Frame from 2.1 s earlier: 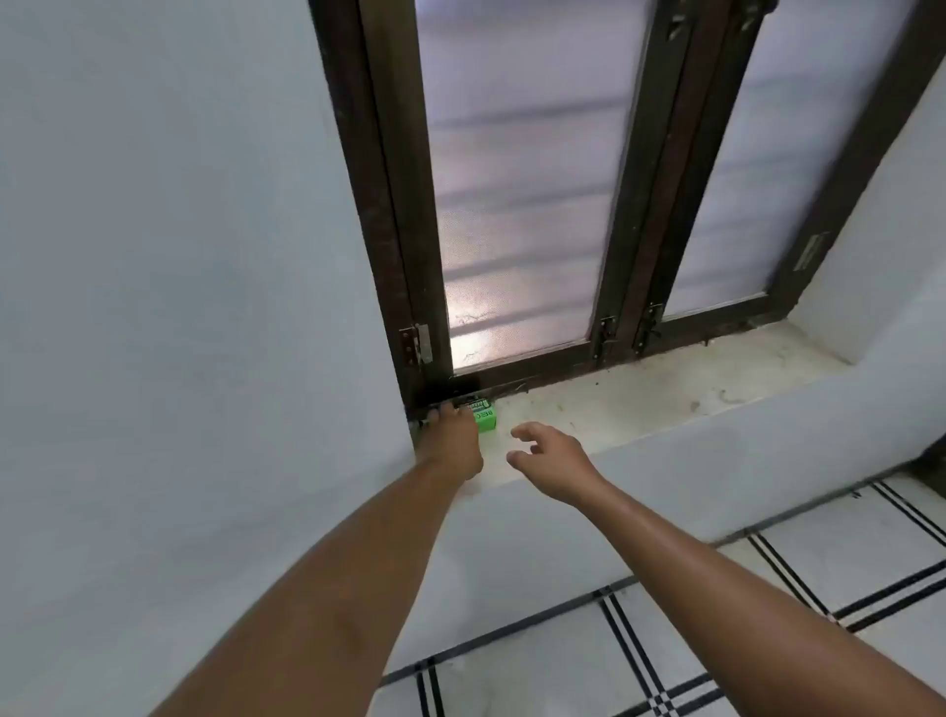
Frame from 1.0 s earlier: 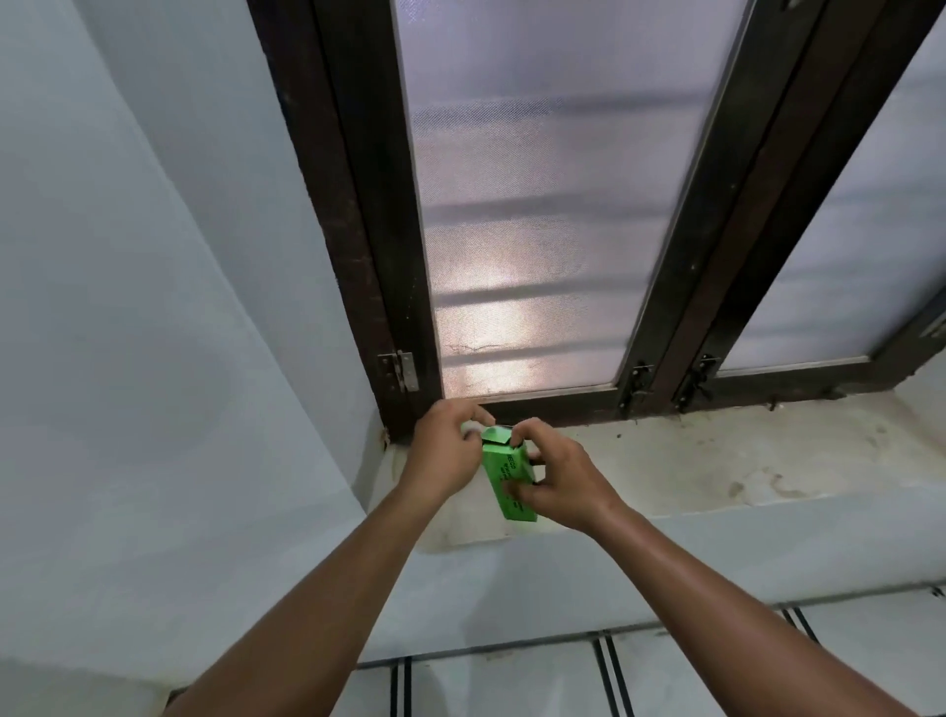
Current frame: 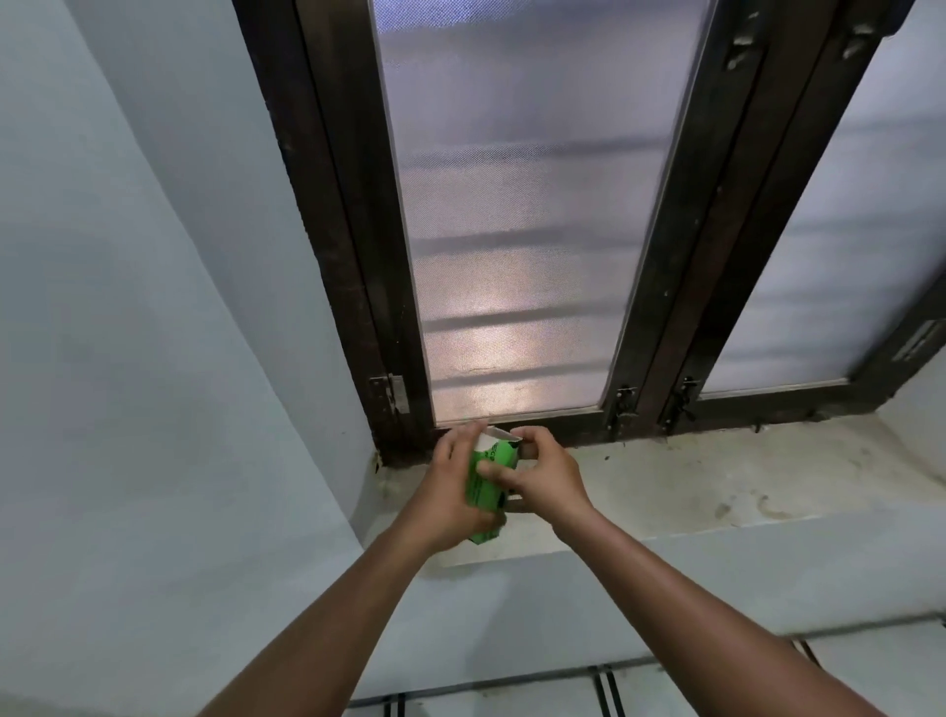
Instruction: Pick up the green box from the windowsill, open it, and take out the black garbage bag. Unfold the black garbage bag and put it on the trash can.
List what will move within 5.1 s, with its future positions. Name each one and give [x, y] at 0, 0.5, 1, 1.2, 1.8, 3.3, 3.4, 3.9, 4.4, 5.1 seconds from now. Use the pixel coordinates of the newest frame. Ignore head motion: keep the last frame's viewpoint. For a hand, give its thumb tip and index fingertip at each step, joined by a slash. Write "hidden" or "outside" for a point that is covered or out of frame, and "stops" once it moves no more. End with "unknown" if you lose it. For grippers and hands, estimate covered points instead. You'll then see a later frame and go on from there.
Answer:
green garbage bag box: [491, 488] [516, 462] [493, 432] [518, 444] [499, 429] [439, 477] stops
roll of black garbage bags: hidden hidden hidden hidden [548, 464] [504, 476] [498, 474] [487, 478] [483, 490] [484, 497]
left hand: [498, 518]/[487, 422] [507, 468]/[563, 425] [511, 461]/[557, 423] [514, 461]/[548, 424] [489, 454]/[528, 412] [521, 477]/[525, 475] [517, 479]/[524, 476] [507, 485]/[509, 476] [516, 483]/[518, 481] [505, 488]/[510, 484]
right hand: [483, 468]/[508, 439] [548, 469]/[532, 469] [540, 448]/[515, 451] [537, 444]/[513, 457] [559, 453]/[554, 460] [556, 475]/[535, 465] [523, 470]/[533, 470] [571, 481]/[546, 462] [529, 473]/[550, 476] [531, 484]/[564, 485]

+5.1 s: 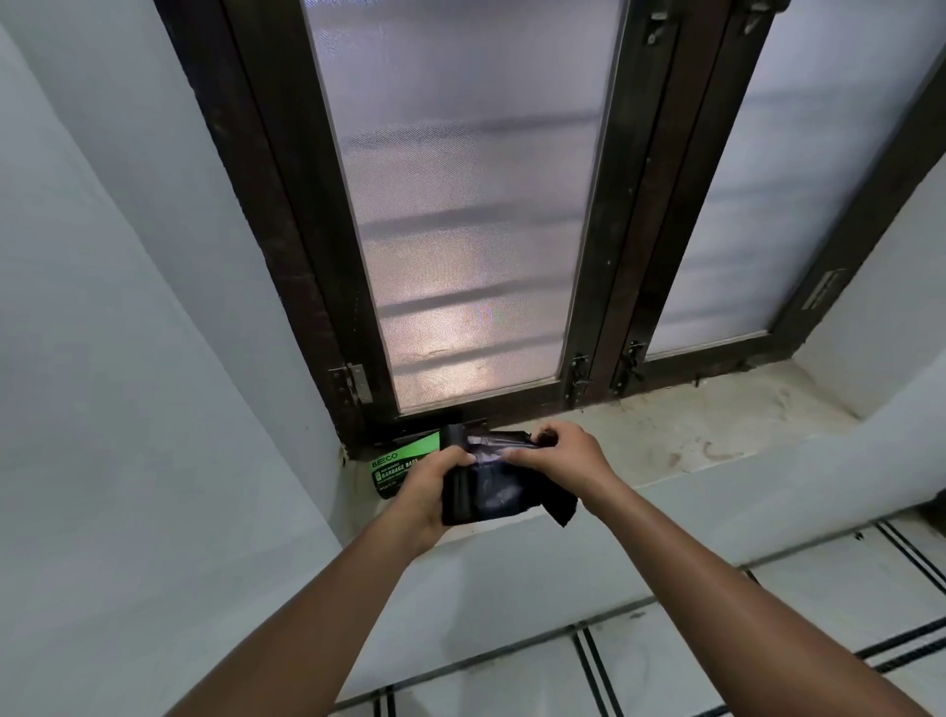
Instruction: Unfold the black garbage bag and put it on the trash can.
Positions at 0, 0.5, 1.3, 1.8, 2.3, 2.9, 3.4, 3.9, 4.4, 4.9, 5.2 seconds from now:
roll of black garbage bags: [457, 475] [461, 479] [471, 485] [481, 489] [488, 493] [492, 466] [472, 455] [472, 454] [490, 450] [507, 447] [525, 444]
black garbage bag: [517, 479] [526, 483] [535, 491] [538, 501] [541, 500] [546, 510] [559, 473] [530, 440] [537, 441] stops
left hand: [477, 463]/[480, 459] [460, 457]/[485, 465] [487, 466]/[498, 473] [495, 478]/[497, 477] [496, 480]/[504, 472] [496, 450]/[492, 438] [475, 439]/[472, 441] [483, 464]/[479, 454] [502, 458]/[493, 443] [515, 464]/[500, 449] [509, 458]/[515, 442]
right hand: [501, 455]/[532, 452] [540, 475]/[514, 459] [521, 472]/[527, 473] [508, 466]/[523, 456] [522, 464]/[523, 468] [528, 474]/[519, 471] [567, 468]/[569, 456] [554, 449]/[548, 417] [549, 460]/[558, 423] [593, 460]/[562, 446] [556, 416]/[547, 426]

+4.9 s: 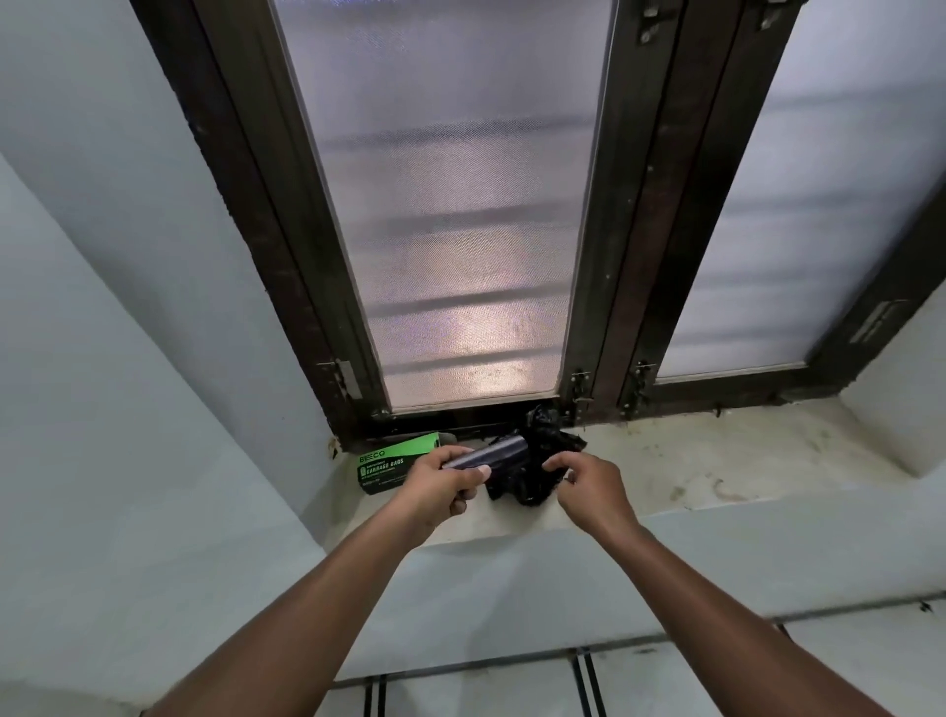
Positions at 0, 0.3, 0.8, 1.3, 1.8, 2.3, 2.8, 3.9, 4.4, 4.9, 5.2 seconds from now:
green garbage bag box: [398, 463] [398, 463] [398, 463] [388, 464] [421, 448] [390, 456] [390, 448] [381, 458] [404, 469] [381, 467] [378, 470]
roll of black garbage bags: [485, 458] [502, 458] [488, 453] [493, 452] [477, 432] [401, 441] hidden hidden hidden hidden hidden
left hand: [489, 478]/[479, 460] [482, 471]/[493, 455] [480, 451]/[470, 436] [450, 441]/[450, 440] [440, 435]/[439, 428] [416, 449]/[396, 421] [400, 454]/[393, 442] [391, 461]/[386, 435] [366, 425]/[354, 435] [368, 476]/[377, 466] [436, 481]/[439, 465]
right hand: [576, 484]/[546, 464] [533, 434]/[528, 442] [490, 484]/[483, 445] [494, 438]/[484, 437] [478, 417]/[470, 414] [398, 430]/[390, 425] [418, 437]/[404, 420] [383, 443]/[388, 414] [420, 475]/[433, 463] [439, 460]/[426, 447] [495, 497]/[499, 446]

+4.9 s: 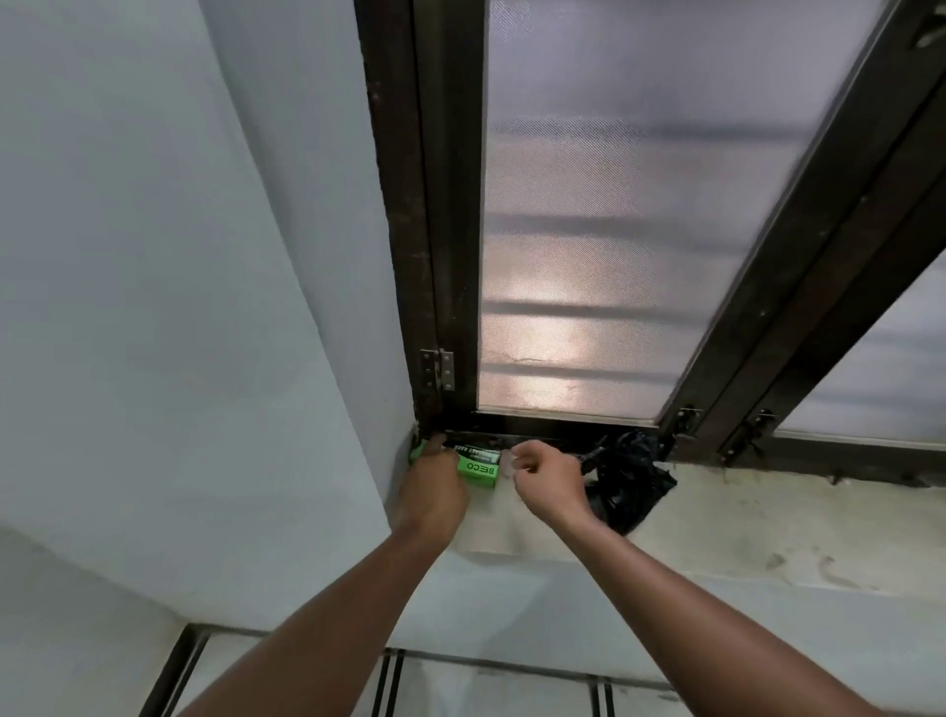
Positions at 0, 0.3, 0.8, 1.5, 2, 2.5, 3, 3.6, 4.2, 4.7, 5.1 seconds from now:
black garbage bag: [627, 479] [624, 478] [573, 510] [425, 688] outside hidden hidden hidden hidden hidden hidden
left hand: [449, 471]/[457, 462] [519, 492]/[523, 476] [543, 495]/[539, 485] [424, 553]/[425, 510] outside outside unknown
right hand: [525, 472]/[510, 454] [575, 522]/[586, 469] [603, 539]/[590, 479] outside outside outside unknown

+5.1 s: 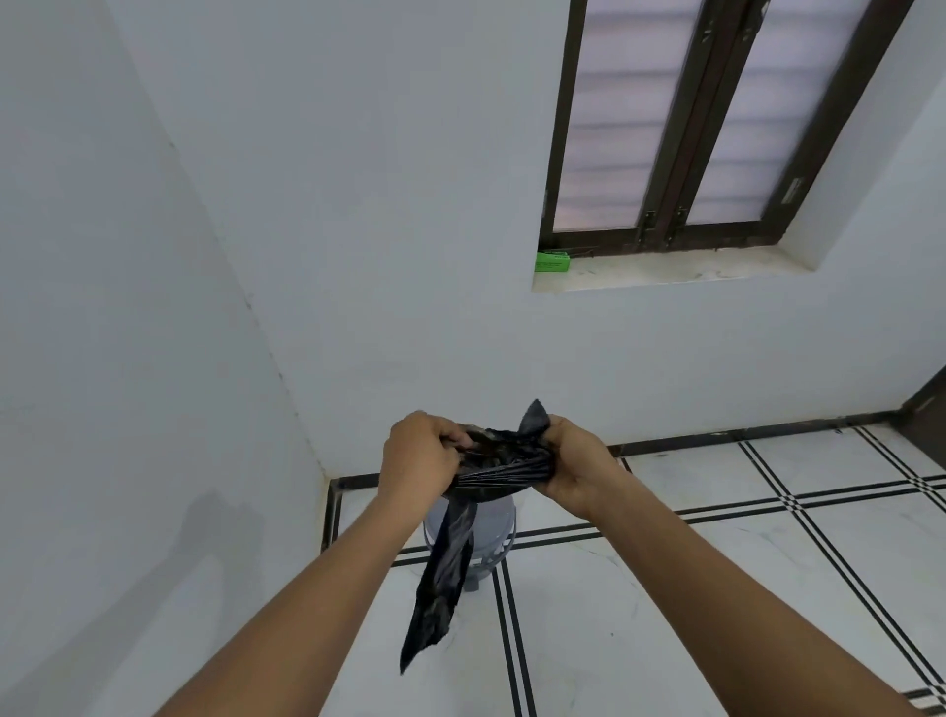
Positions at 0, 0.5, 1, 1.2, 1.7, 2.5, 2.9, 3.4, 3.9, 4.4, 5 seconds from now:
black garbage bag: [488, 473] [495, 444] [521, 467] [519, 467] [498, 451] [504, 432] [506, 415] [490, 507] [501, 540] [510, 468] [514, 460]
left hand: [438, 449]/[469, 443] [461, 430]/[415, 430] [458, 477]/[500, 465] [456, 458]/[461, 457] [439, 457]/[442, 431] [423, 446]/[435, 401] [436, 433]/[436, 380] [425, 487]/[418, 446] [419, 558]/[433, 524] [434, 532]/[441, 510] [435, 504]/[433, 459]
right hand: [540, 450]/[523, 431] [565, 454]/[532, 434] [553, 421]/[567, 422] [567, 459]/[552, 441] [563, 465]/[554, 455] [606, 453]/[576, 436] [567, 414]/[589, 365] [567, 471]/[558, 457] [584, 547]/[577, 530] [586, 533]/[576, 509] [572, 501]/[570, 487]

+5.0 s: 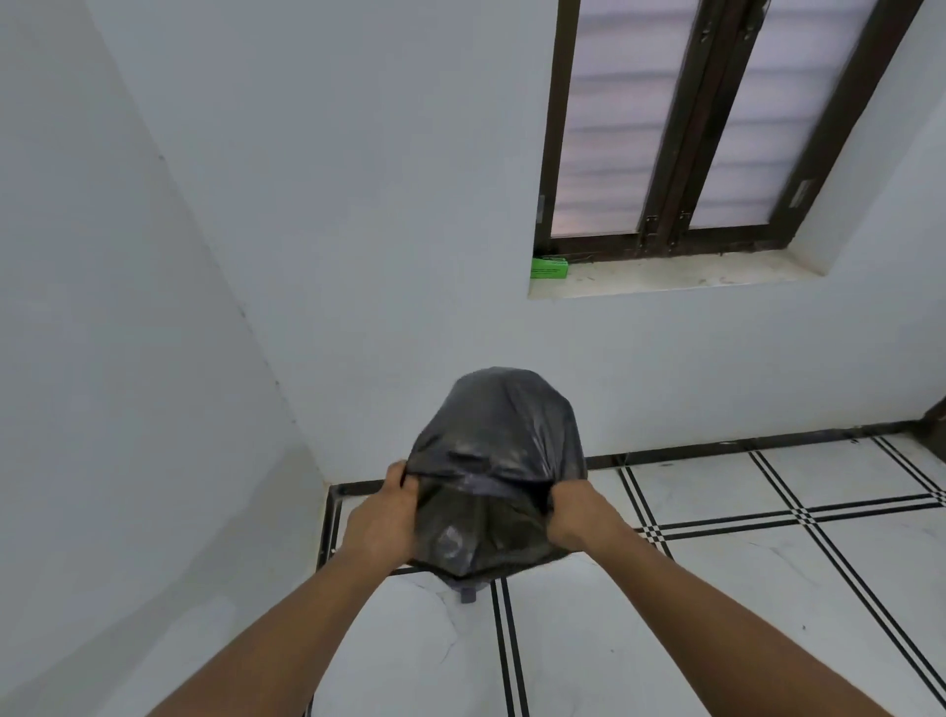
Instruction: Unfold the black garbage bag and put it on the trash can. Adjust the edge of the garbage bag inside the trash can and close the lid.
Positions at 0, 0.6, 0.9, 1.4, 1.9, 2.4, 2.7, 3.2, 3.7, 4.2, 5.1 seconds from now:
black garbage bag: [494, 478] [460, 517] [426, 491] [418, 497] [413, 459] [419, 451] [427, 466] [434, 490] [448, 526] [460, 506] [464, 505]
left hand: [411, 523]/[411, 476] [384, 527]/[373, 483] [346, 507]/[344, 473] [332, 486]/[337, 463] [345, 452]/[349, 429] [357, 454]/[363, 424] [366, 481]/[376, 462] [387, 498]/[389, 492] [413, 528]/[416, 512] [437, 509]/[442, 490] [431, 518]/[427, 485]
right hand: [553, 521]/[552, 506] [508, 479]/[505, 474] [484, 461]/[469, 446] [470, 443]/[452, 437] [447, 430]/[449, 418] [463, 429]/[461, 430] [453, 446]/[455, 455] [454, 476]/[456, 479] [461, 521]/[462, 528] [482, 492]/[480, 486] [502, 496]/[496, 489]

